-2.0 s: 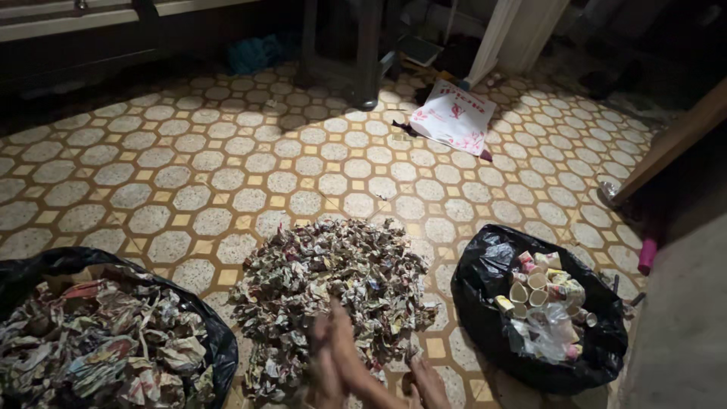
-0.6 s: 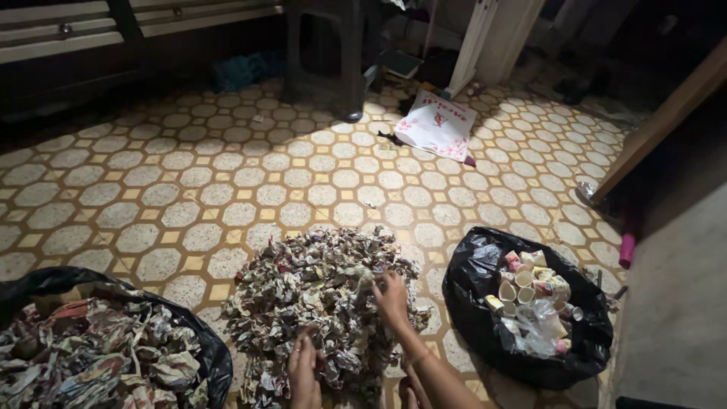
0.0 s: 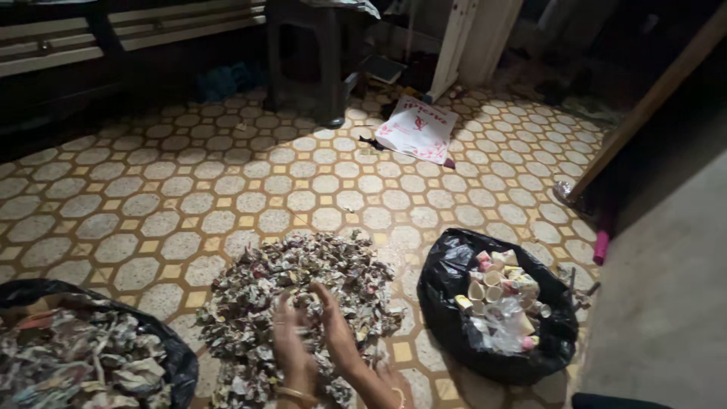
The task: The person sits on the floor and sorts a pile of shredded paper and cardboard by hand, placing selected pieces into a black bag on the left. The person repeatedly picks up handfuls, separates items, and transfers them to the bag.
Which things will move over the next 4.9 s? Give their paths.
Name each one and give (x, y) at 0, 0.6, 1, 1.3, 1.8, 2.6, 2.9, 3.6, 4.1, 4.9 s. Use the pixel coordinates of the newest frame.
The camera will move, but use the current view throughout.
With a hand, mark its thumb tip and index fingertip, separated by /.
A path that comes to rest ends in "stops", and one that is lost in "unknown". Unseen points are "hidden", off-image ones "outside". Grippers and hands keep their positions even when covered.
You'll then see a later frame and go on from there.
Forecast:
handful of crumpled newspaper scraps: (304, 304) (317, 307) (325, 308) (330, 310) (199, 352) hidden hidden hidden hidden hidden
small wad of paper scraps: hidden hidden hidden hidden hidden hidden hidden (378, 347) (351, 324) hidden
left hand: (292, 315)/(290, 301) (335, 285)/(320, 271) (341, 308)/(334, 295) (314, 312)/(324, 314) (144, 378)/(176, 347) (322, 333)/(326, 323) outside (377, 353)/(361, 352) (360, 318)/(354, 318) (332, 268)/(314, 253)
right hand: (331, 306)/(320, 286) (354, 316)/(317, 321) (364, 296)/(327, 296) (354, 304)/(318, 304) (361, 296)/(344, 280) (373, 276)/(370, 269) (378, 326)/(392, 325) (385, 293)/(388, 287) (386, 288)/(386, 285) (369, 293)/(323, 290)

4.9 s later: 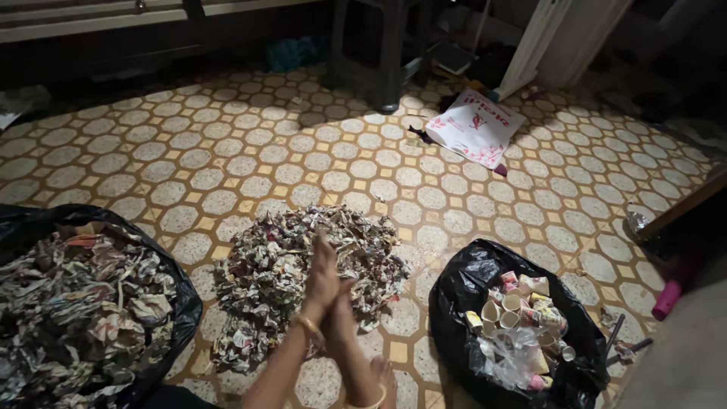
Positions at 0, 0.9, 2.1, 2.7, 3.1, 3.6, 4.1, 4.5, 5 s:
crinkled white paper piece: hidden hidden hidden (322, 245) (337, 265) (331, 280) (306, 279) (320, 294) (326, 286)
left hand: (328, 246)/(319, 228) (288, 315)/(288, 302) (317, 276)/(312, 268) (328, 252)/(321, 245) (334, 269)/(333, 268) (321, 277)/(316, 276) (284, 280)/(280, 273) (303, 281)/(299, 279) (277, 280)/(284, 281)
right hand: (360, 279)/(321, 265) (372, 276)/(342, 262) (413, 270)/(396, 262) (421, 272)/(409, 267) (355, 266)/(349, 260) (347, 267)/(347, 268) (345, 258)/(345, 259) (336, 269)/(335, 277) (358, 263)/(351, 267)

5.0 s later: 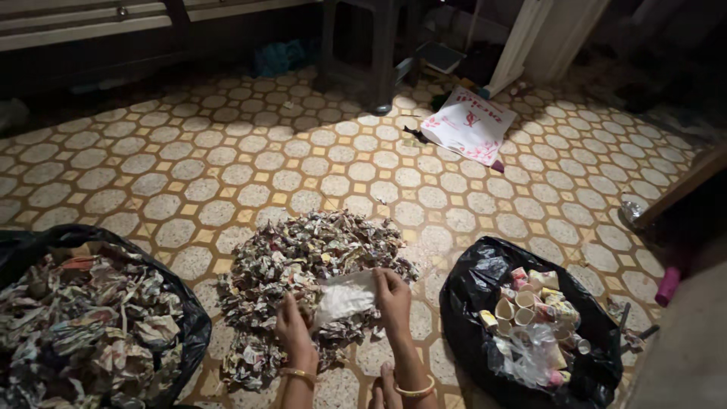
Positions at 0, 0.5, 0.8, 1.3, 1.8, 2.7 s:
crinkled white paper piece: (345, 298) (284, 306) hidden hidden hidden hidden
left hand: (295, 295)/(300, 295) (270, 284)/(285, 297) (339, 313)/(345, 297) (327, 272)/(313, 252) (338, 313)/(343, 301) (277, 308)/(271, 298)
right hand: (376, 271)/(369, 276) (327, 293)/(317, 288) (366, 272)/(358, 254) (345, 291)/(316, 289) (401, 276)/(378, 263) (372, 271)/(369, 269)

